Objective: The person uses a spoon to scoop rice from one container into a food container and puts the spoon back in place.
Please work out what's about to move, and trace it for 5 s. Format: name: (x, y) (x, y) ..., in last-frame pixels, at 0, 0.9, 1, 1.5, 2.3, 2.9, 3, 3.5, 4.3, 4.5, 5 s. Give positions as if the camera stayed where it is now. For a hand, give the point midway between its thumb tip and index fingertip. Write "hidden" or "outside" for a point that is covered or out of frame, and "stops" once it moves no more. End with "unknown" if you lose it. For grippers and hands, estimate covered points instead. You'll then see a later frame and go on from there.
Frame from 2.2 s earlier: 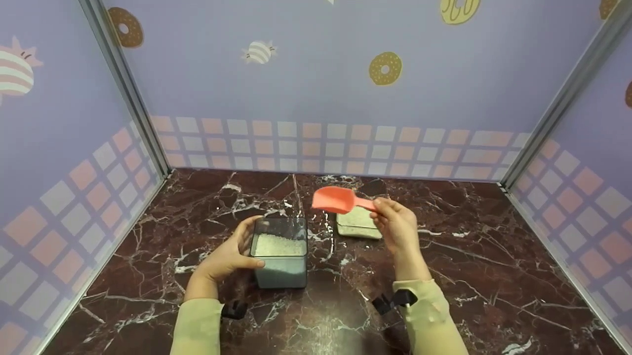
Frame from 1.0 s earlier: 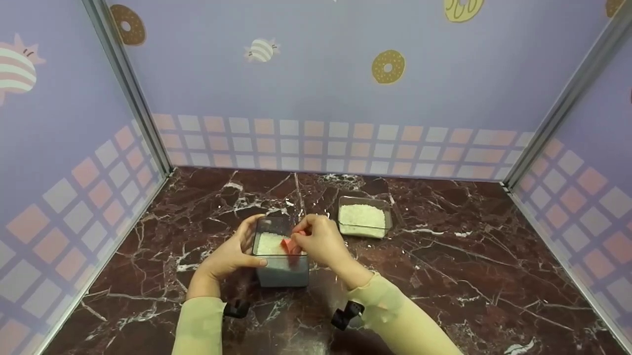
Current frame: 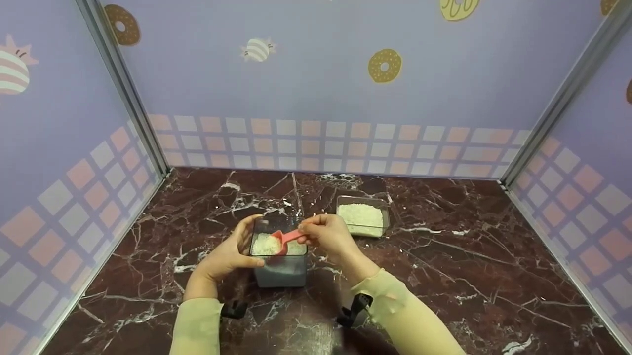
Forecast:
red plastic scoop: (279, 241) (284, 236) (285, 235) (290, 232) (350, 200) (376, 209) (381, 208) (387, 202) (340, 200) (318, 213) (288, 232)
right hand: (297, 224) (310, 221) (311, 222) (318, 221) (378, 197) (398, 199) (400, 199) (406, 194) (368, 197) (347, 202) (292, 225)

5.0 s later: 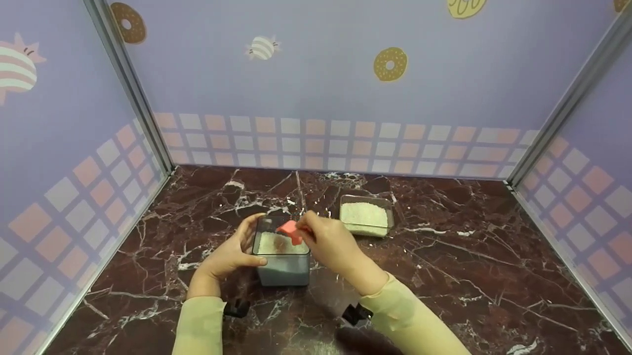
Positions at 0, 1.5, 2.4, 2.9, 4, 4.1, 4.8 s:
red plastic scoop: (291, 231) (282, 240) (284, 237) (289, 233) (329, 209) (341, 205) (384, 207)
right hand: (295, 224) (295, 221) (305, 219) (313, 218) (355, 204) (368, 200) (405, 198)

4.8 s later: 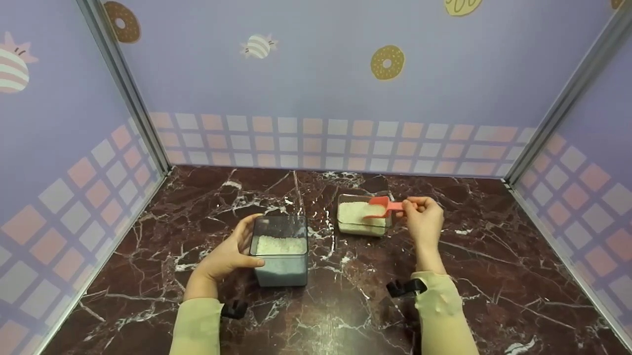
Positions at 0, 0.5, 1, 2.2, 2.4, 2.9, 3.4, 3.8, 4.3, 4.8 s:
red plastic scoop: (381, 206) (393, 200) (373, 187) (287, 243) (284, 243) (280, 240) (279, 240) (280, 238) (286, 234) (291, 232)
right hand: (403, 197) (406, 191) (399, 190) (288, 229) (285, 227) (284, 222) (294, 221) (300, 221) (311, 219) (318, 220)

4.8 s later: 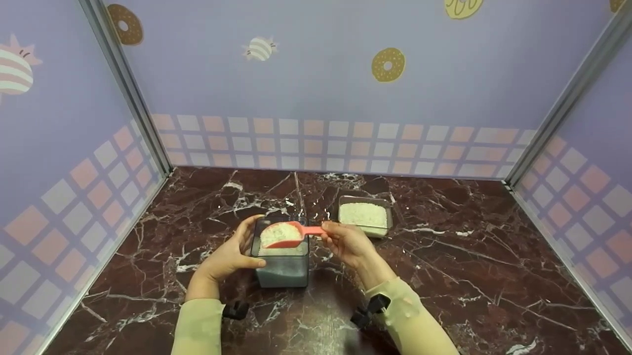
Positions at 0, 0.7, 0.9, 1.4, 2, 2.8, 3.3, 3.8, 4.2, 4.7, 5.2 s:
red plastic scoop: (292, 234) (353, 200) (370, 203) (391, 206) (380, 188) (292, 235) (283, 247) (279, 242) (281, 241) (289, 236) (299, 230)
right hand: (320, 222) (380, 197) (393, 197) (408, 196) (407, 188) (302, 223) (286, 235) (288, 226) (300, 224) (316, 222) (327, 220)

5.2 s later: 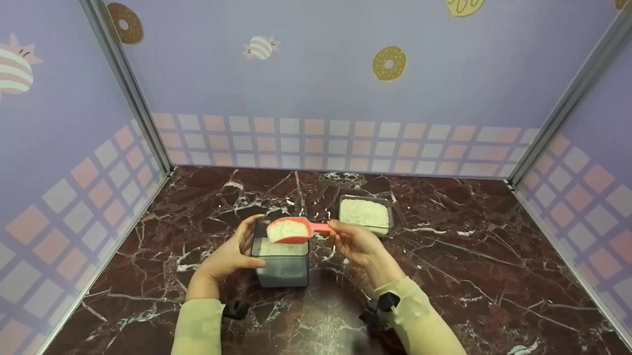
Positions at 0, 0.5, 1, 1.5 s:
red plastic scoop: (299, 230) (362, 199) (382, 206) (398, 202)
right hand: (327, 220) (390, 196) (402, 196) (411, 192)

